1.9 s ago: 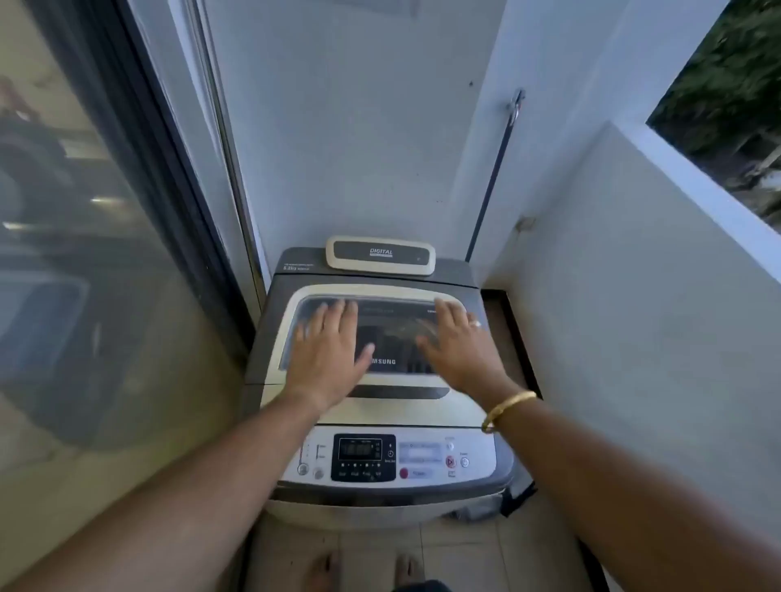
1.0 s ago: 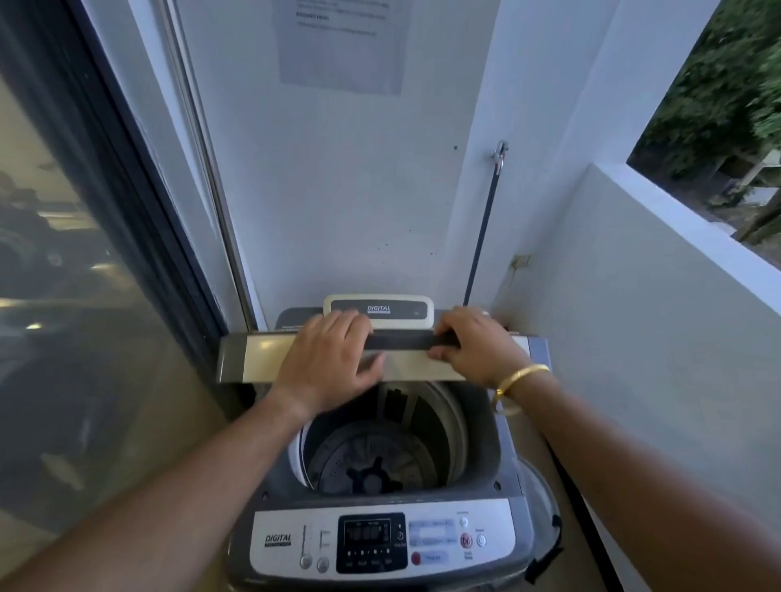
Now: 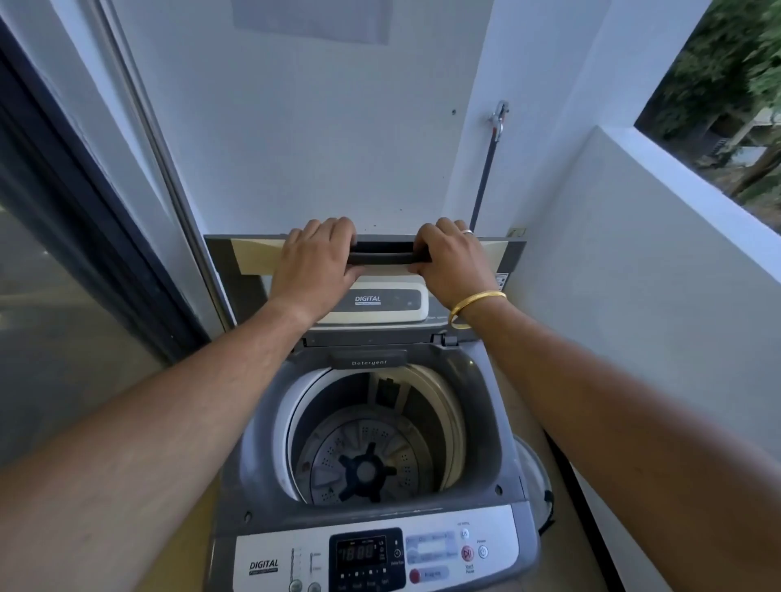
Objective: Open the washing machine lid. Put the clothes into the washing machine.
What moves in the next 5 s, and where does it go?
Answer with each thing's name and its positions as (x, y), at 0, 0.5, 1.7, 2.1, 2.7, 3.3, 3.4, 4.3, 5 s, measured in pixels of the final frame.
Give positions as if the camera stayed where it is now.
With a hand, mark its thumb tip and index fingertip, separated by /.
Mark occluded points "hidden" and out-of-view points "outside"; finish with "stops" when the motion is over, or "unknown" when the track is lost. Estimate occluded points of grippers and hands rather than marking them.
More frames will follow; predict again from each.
grey and cream washing machine lid: (370, 283) (357, 295) stops
grey-brown garment: hidden hidden (505, 490) (486, 500) (545, 467) (600, 402) (558, 398) (380, 412) (358, 426)
left hand: (365, 265)/(347, 243) (516, 298)/(510, 286) (494, 482)/(485, 476) (484, 501)/(475, 494) (530, 434)/(522, 452) (562, 347)/(558, 350) (506, 339)/(508, 339) (377, 392)/(381, 402) (360, 435)/(343, 412)
right hand: (414, 262)/(421, 248) (543, 290)/(543, 290) (518, 484)/(515, 473) (483, 497)/(483, 471) (552, 447)/(545, 442) (605, 398)/(575, 343) (556, 414)/(553, 331) (364, 416)/(375, 372) (363, 434)/(361, 423)

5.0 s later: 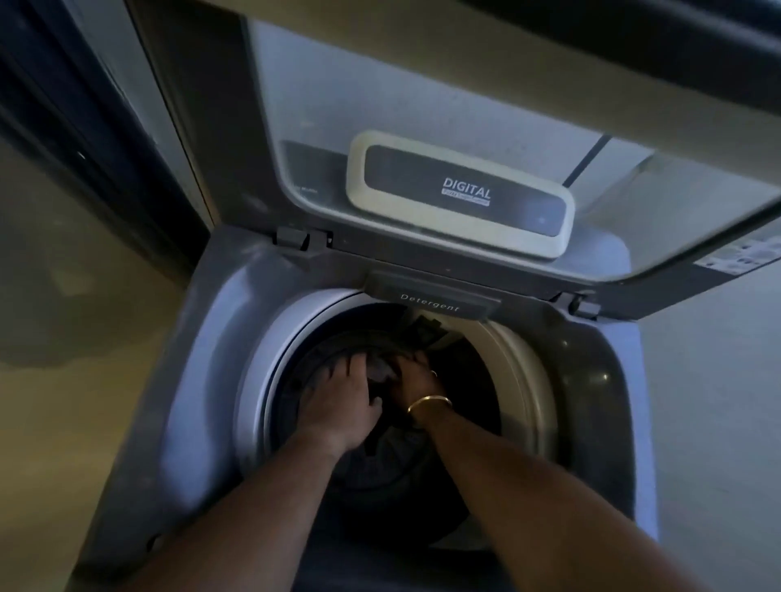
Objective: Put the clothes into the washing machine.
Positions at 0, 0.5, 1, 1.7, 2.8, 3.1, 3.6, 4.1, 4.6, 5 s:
pinkish beige garment: hidden hidden hidden outside (506, 464) (506, 461) (681, 509) hidden hidden hidden
left hand: (381, 397)/(363, 352) (383, 390)/(371, 348) (384, 386)/(368, 339) (711, 419)/(723, 423) (500, 479)/(495, 482) (500, 482)/(496, 486) (632, 486)/(616, 454) outside unknown

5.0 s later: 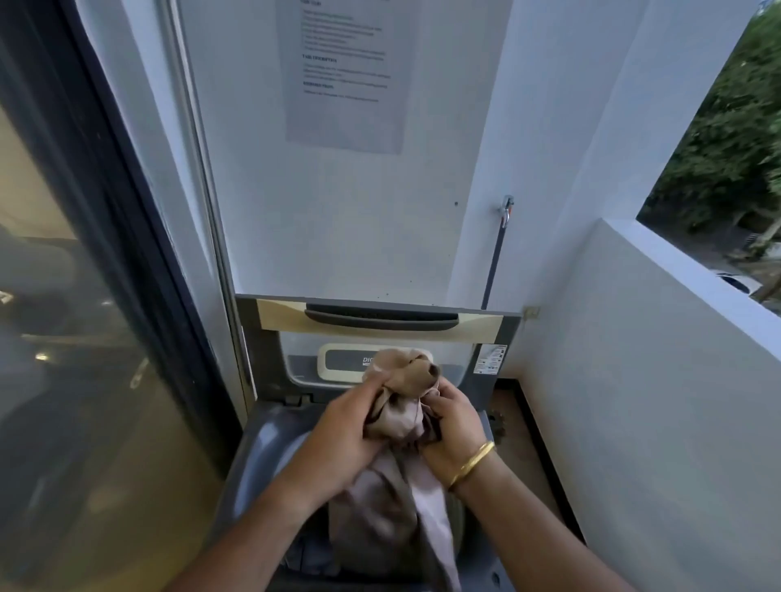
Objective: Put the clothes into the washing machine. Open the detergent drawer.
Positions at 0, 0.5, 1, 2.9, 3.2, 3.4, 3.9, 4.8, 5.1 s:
pinkish beige garment: (397, 452) (379, 404) (355, 408) (335, 460) (346, 462) (361, 497) stops
left hand: (403, 428)/(412, 367) (404, 420)/(381, 342) (366, 419)/(359, 412) (368, 507)/(356, 486) (367, 504)/(356, 486) (368, 491)/(357, 478) (364, 415)/(368, 425) (349, 410)/(355, 418) (348, 410)/(353, 417)
right hand: (410, 395)/(400, 376) (408, 380)/(401, 379) (393, 437)/(407, 368) unknown

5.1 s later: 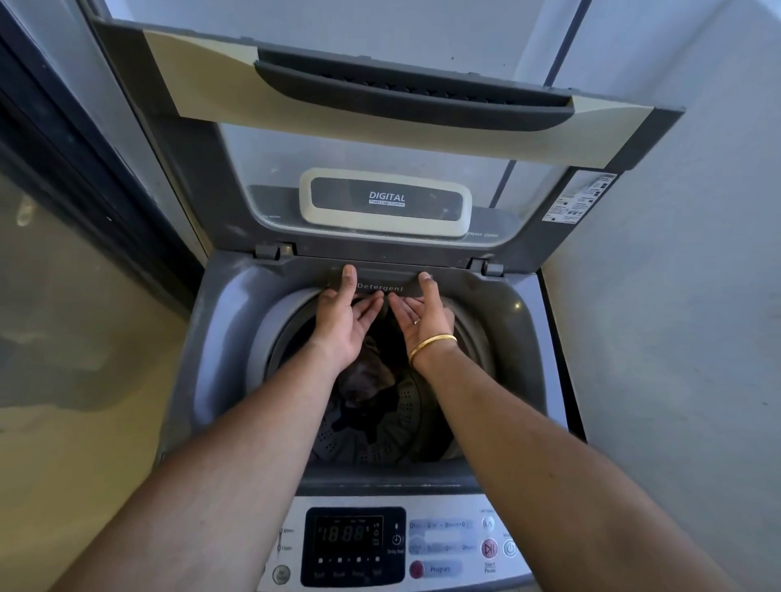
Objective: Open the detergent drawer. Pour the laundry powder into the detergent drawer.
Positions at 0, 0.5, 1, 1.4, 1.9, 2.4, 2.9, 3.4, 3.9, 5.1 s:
grey detergent drawer: (383, 283) (380, 295) (380, 299) (380, 294) (371, 299) stops
left hand: (348, 267)/(354, 276) (348, 283)/(350, 292) (348, 300)/(356, 308) (365, 310)/(370, 317) (605, 307)/(604, 299) outside outside outside outside unknown
right hand: (420, 274)/(415, 291) (418, 290)/(416, 303) (420, 309)/(415, 317) (422, 317)/(412, 324) (613, 308)/(607, 295) outside unknown

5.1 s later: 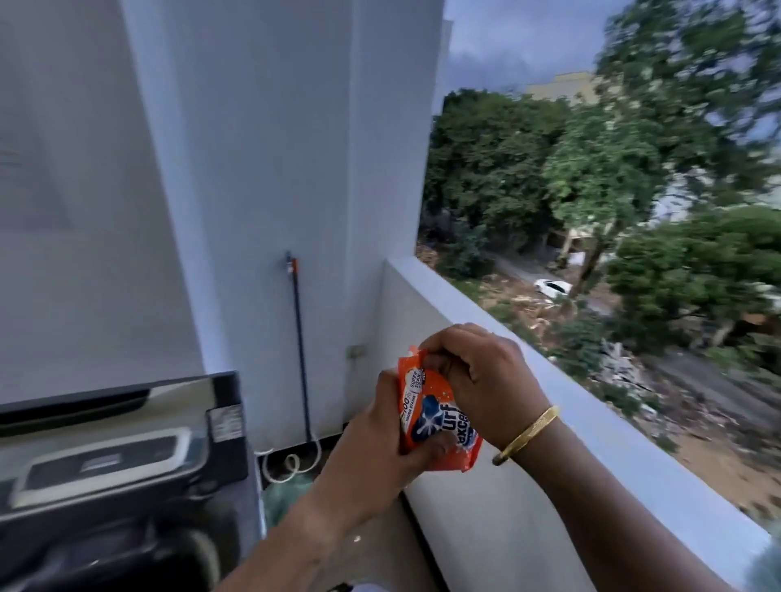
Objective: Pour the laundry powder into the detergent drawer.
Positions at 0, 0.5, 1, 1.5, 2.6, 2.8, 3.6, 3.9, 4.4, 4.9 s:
orange Surf Excel detergent packet: (437, 415) (82, 507) (30, 564) (72, 579) (63, 583) (60, 586) (67, 585) (64, 585) stops
left hand: (462, 434)/(421, 377) (123, 497)/(129, 455) (28, 546)/(75, 524) (69, 565)/(107, 557) (60, 568)/(103, 570) (59, 568)/(104, 570) (68, 565)/(109, 570) (65, 564)/(105, 572) (62, 562)/(100, 572) (61, 559)/(97, 567)
right hand: (436, 354)/(421, 353) (103, 432)/(103, 441) (54, 497)/(56, 501) (84, 524)/(87, 532) (89, 528)/(86, 542) (85, 527)/(88, 538) (94, 525)/(94, 538) (95, 523)/(94, 535) stops

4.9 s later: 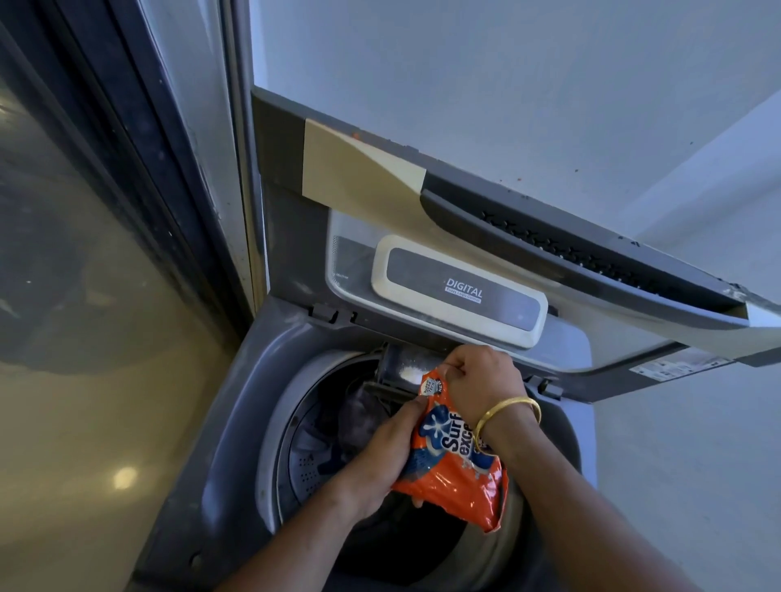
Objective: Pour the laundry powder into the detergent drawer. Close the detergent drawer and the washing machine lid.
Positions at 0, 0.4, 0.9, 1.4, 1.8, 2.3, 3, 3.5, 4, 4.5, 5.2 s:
orange Surf Excel detergent packet: (453, 452) (453, 452) (453, 452) (480, 470) outside hidden hidden hidden hidden hidden hidden
left hand: (426, 394)/(455, 426) (424, 393)/(454, 428) (427, 392)/(452, 427) (451, 407)/(468, 415) (684, 502)/(674, 485) unknown
right hand: (451, 363)/(446, 376) (450, 364)/(445, 375) (451, 365)/(448, 377) (481, 382)/(472, 388) (713, 478)/(716, 484) unknown

